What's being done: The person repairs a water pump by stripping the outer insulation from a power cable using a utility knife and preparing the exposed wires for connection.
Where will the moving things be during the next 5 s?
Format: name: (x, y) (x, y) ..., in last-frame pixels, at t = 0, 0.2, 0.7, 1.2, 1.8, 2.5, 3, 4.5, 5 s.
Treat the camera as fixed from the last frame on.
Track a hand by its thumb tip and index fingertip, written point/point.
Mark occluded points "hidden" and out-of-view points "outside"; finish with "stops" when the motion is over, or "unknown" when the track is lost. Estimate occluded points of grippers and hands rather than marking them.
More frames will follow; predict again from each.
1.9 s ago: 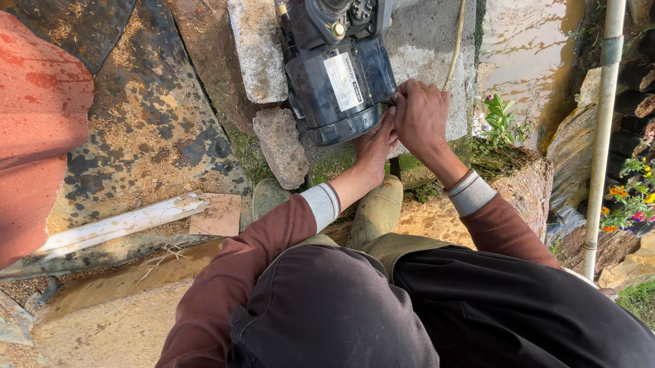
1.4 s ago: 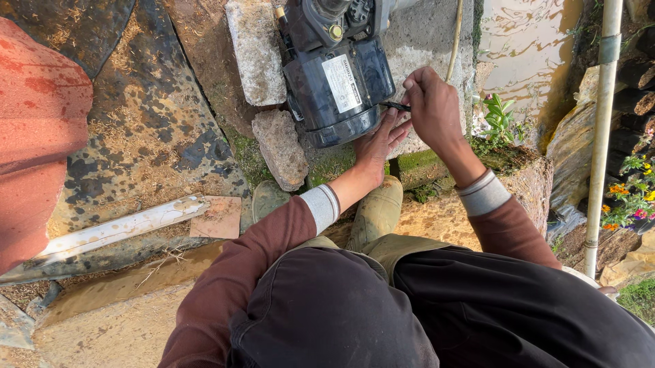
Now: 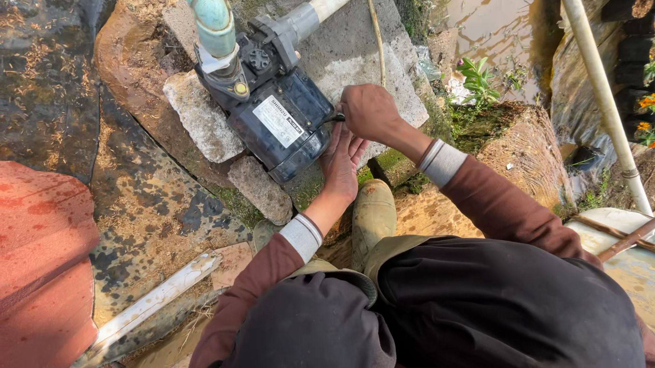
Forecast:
green utility knife: hidden hidden (358, 48) (350, 48) (345, 78) (351, 66) (380, 63) (386, 130) (385, 136)
cream power cable with black taped end: (383, 82) (382, 67) (380, 88) (383, 115) (383, 115) (402, 122) (380, 97) (354, 101) (392, 94)
left hand: (347, 128)/(343, 117) (342, 127)/(344, 117) (355, 154)/(361, 146) (337, 149)/(342, 135) (351, 123)/(355, 117) (361, 129)/(363, 119) (389, 105)/(371, 119) (374, 84)/(366, 93) (375, 105)/(385, 104)
right hand: (341, 106)/(350, 108) (346, 89)/(354, 89) (340, 127)/(342, 123) (358, 70)/(350, 66) (349, 71)/(349, 68) (356, 49)/(360, 50) (384, 72)/(393, 65) (381, 136)/(378, 125) (382, 142)/(376, 136)

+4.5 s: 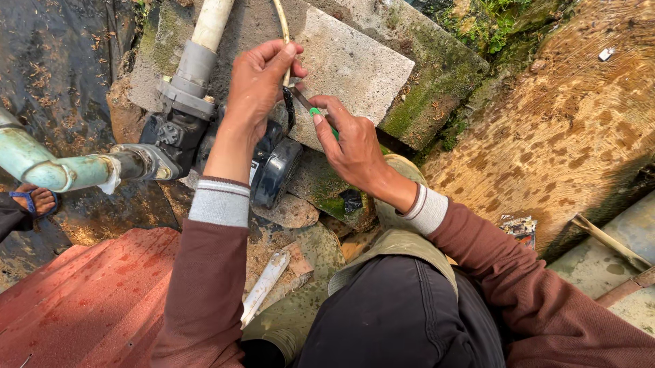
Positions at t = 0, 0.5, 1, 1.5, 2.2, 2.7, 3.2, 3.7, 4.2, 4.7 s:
green utility knife: (315, 111) (330, 108) (332, 115) (327, 108) (324, 110) (318, 123) (322, 106) (318, 104) (316, 113) (320, 121)
cream power cable with black taped end: (287, 82) (294, 68) (295, 82) (294, 83) (294, 78) (292, 76) (298, 72) (297, 73) (297, 68) (295, 68)
left hand: (296, 47)/(302, 57) (282, 96)/(294, 85) (287, 87)/(279, 85) (297, 72)/(297, 59) (294, 69)/(301, 53) (297, 63)/(301, 46) (301, 58)/(307, 42) (301, 55)/(307, 39) stops
right hand: (317, 117)/(314, 103) (335, 114)/(331, 105) (325, 114)/(323, 107) (316, 103)/(314, 99) (309, 102)/(312, 103) (308, 114)/(315, 114) (313, 94)/(320, 99) (308, 93)/(316, 95) (308, 107)/(316, 107) (312, 112)/(319, 115)

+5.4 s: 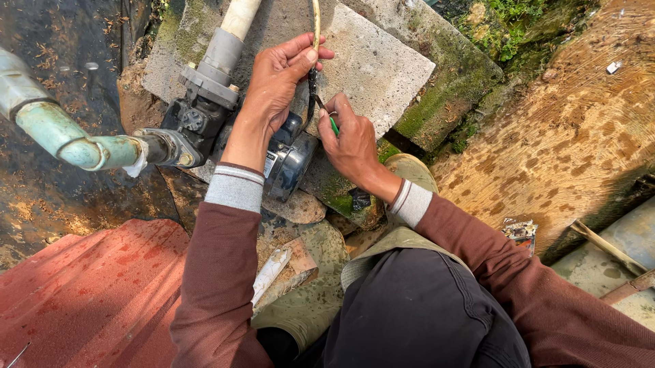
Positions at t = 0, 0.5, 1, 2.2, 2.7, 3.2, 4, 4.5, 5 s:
green utility knife: (331, 121) (330, 113) (328, 121) (328, 135) (355, 87) (338, 86) (345, 88) stops
left hand: (318, 55)/(324, 39) (315, 55)/(322, 40) (315, 54)/(322, 38) (313, 54)/(319, 39) (321, 86)/(308, 85) (311, 87)/(310, 91) (329, 83)/(316, 94) (325, 77)/(318, 84) (314, 80)/(317, 67)
right hand: (322, 111)/(330, 113) (321, 104)/(328, 105) (319, 112)/(327, 112) (318, 130)/(325, 129) (344, 82)/(342, 76) (319, 81)/(319, 90) (328, 81)/(323, 83) (327, 76)/(326, 83) (325, 81)/(327, 81)

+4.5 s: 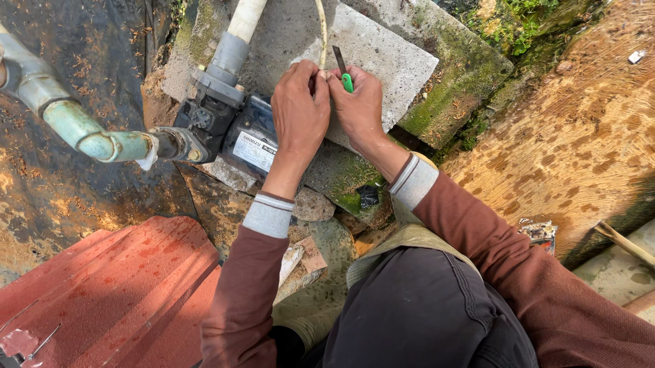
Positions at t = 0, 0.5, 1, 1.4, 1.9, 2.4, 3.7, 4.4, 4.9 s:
green utility knife: (346, 79) (348, 81) (344, 87) (347, 83) (335, 59) (332, 59) (348, 67) (352, 70) (357, 69)
left hand: (322, 72)/(316, 79) (313, 76)/(317, 64) (313, 73)/(316, 66) (315, 75)/(312, 73) (296, 72)/(294, 72) (315, 82)/(309, 74) (322, 95)/(319, 99) (329, 83)/(318, 94) (319, 91)/(316, 89)
right hand: (327, 71)/(327, 79) (325, 76)/(328, 77) (328, 87)/(321, 75) (332, 68)/(328, 72) (309, 55)/(319, 73) (308, 57)/(319, 76) (321, 72)/(325, 79) (332, 74)/(331, 79) (338, 67)/(340, 69)

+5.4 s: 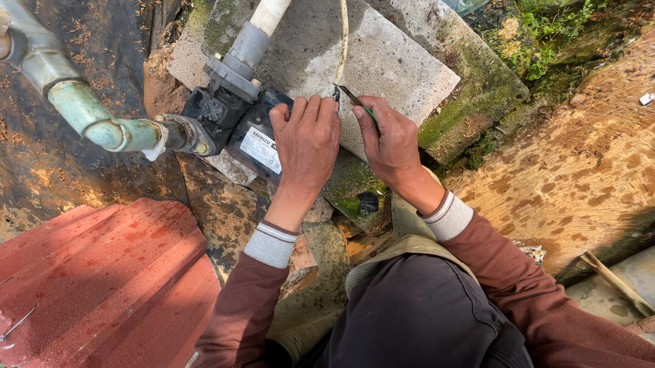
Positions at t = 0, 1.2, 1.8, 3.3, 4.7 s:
green utility knife: (365, 109) (364, 114) (347, 111) (380, 101) (361, 114)
cream power cable with black taped end: (337, 87) (338, 93) (339, 95) (348, 99) (344, 103)
left hand: (336, 111)/(330, 112) (337, 120)/(332, 121) (336, 127)/(336, 127) (339, 129)/(334, 120) (327, 102)/(332, 102)
right hand: (356, 110)/(357, 102) (353, 111)/(352, 111) (350, 116)/(352, 114) (354, 102)/(357, 101) (349, 112)/(342, 111)

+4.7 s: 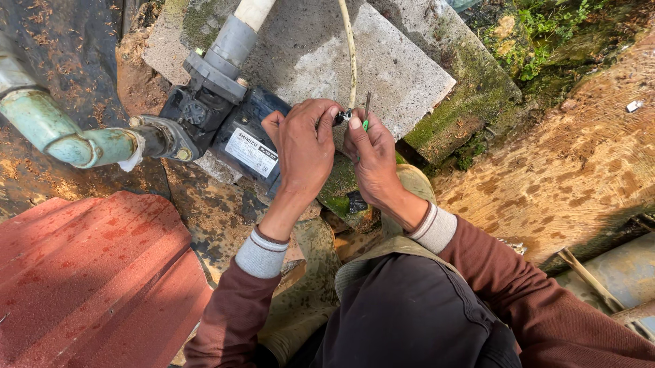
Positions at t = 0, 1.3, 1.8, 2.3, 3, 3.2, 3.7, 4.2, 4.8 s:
green utility knife: (365, 122) (376, 115) (372, 115) (376, 112) (368, 117) (366, 121) (365, 157) (366, 118) (371, 125)
left hand: (332, 110)/(337, 109) (346, 122)/(340, 117) (340, 112)/(340, 111) (339, 115)/(343, 109) (338, 114)/(340, 113) (340, 112)/(340, 113) (334, 111)/(334, 110) (340, 127)/(339, 110) (341, 124)/(331, 123)
right hand: (354, 119)/(345, 116) (360, 113)/(356, 113) (355, 113)/(350, 112) (361, 110)/(353, 108) (358, 115)/(353, 114) (355, 118)/(354, 121) (353, 142)/(356, 146) (345, 114)/(348, 122) (355, 119)/(357, 125)

